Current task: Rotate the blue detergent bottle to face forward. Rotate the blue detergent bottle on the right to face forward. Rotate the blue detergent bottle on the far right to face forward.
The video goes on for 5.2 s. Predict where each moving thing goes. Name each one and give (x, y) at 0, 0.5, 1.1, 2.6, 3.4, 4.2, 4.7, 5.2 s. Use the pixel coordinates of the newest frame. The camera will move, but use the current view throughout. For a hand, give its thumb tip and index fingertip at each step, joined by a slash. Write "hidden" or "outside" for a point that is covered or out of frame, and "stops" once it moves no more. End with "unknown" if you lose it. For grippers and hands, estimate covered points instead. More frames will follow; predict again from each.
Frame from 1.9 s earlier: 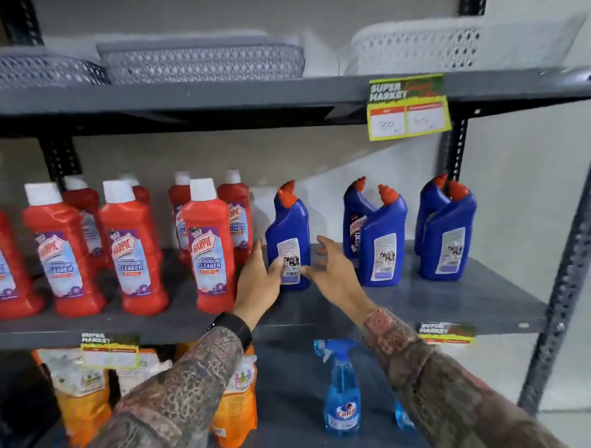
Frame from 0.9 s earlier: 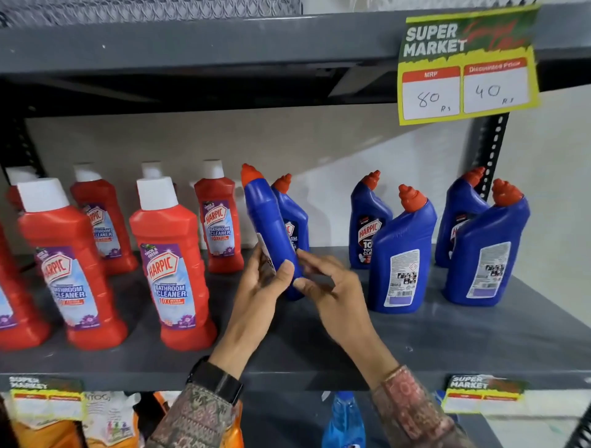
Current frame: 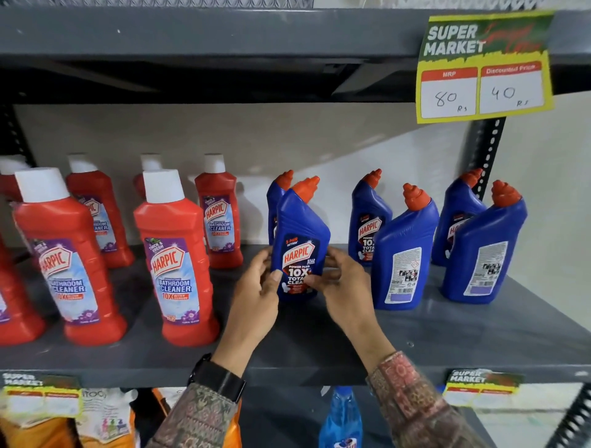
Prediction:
blue Harpic bottle with orange cap: (404, 252) (404, 252) (394, 250) (399, 232) (402, 251) stops
blue Harpic bottle with orange cap: (483, 248) (483, 248) (483, 248) (483, 248) (483, 248) (486, 231) (476, 222) (485, 226)
left hand: (274, 272)/(273, 247) (255, 277)/(259, 247) (393, 285)/(382, 259) (392, 258)/(385, 240) (434, 261)/(438, 247) (485, 254)/(459, 232) (497, 249)/(468, 222) (498, 253)/(477, 237)
right hand: (304, 278)/(319, 248) (338, 283)/(349, 249) (400, 296)/(411, 271) (406, 280)/(416, 249) (519, 285)/(532, 258) (487, 278)/(499, 249) (497, 277)/(500, 242) (498, 273)/(505, 238)

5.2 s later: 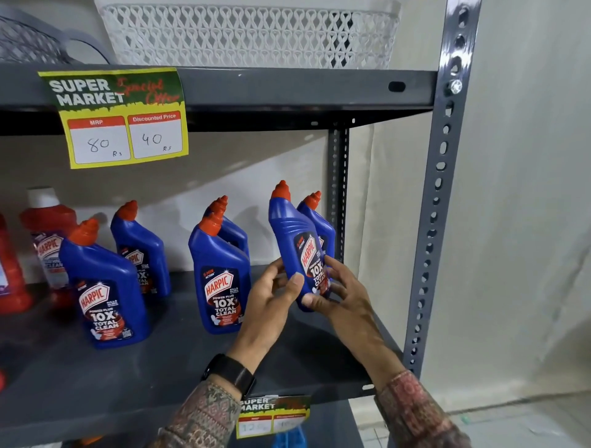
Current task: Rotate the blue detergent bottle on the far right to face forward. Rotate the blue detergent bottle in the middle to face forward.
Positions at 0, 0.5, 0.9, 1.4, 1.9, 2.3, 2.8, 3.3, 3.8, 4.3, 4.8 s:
blue Harpic bottle with orange cap: (221, 278) (221, 278) (221, 278) (221, 278) (221, 278) (221, 278) (221, 278) (224, 280) (222, 302) (211, 306) (211, 306)
blue Harpic bottle with orange cap: (298, 248) (314, 253) (312, 267) (315, 279) (321, 301) (332, 299) stops
left hand: (301, 275)/(296, 259) (302, 281)/(291, 249) (300, 298)/(293, 267) (300, 310)/(298, 289) (304, 348)/(292, 310) (317, 344)/(305, 307) (186, 325)/(184, 308) (210, 310)/(207, 288) (202, 342)/(195, 308) (189, 351)/(184, 310) (77, 339)/(80, 321)
right hand: (303, 295)/(322, 259) (311, 292)/(331, 268) (309, 307)/(328, 281) (321, 312)/(328, 281) (334, 340)/(343, 309) (342, 338)/(353, 306) (268, 359)/(272, 329) (234, 310)/(247, 285) (231, 344)/(247, 310) (220, 357)/(239, 317) (132, 374)/(127, 343)

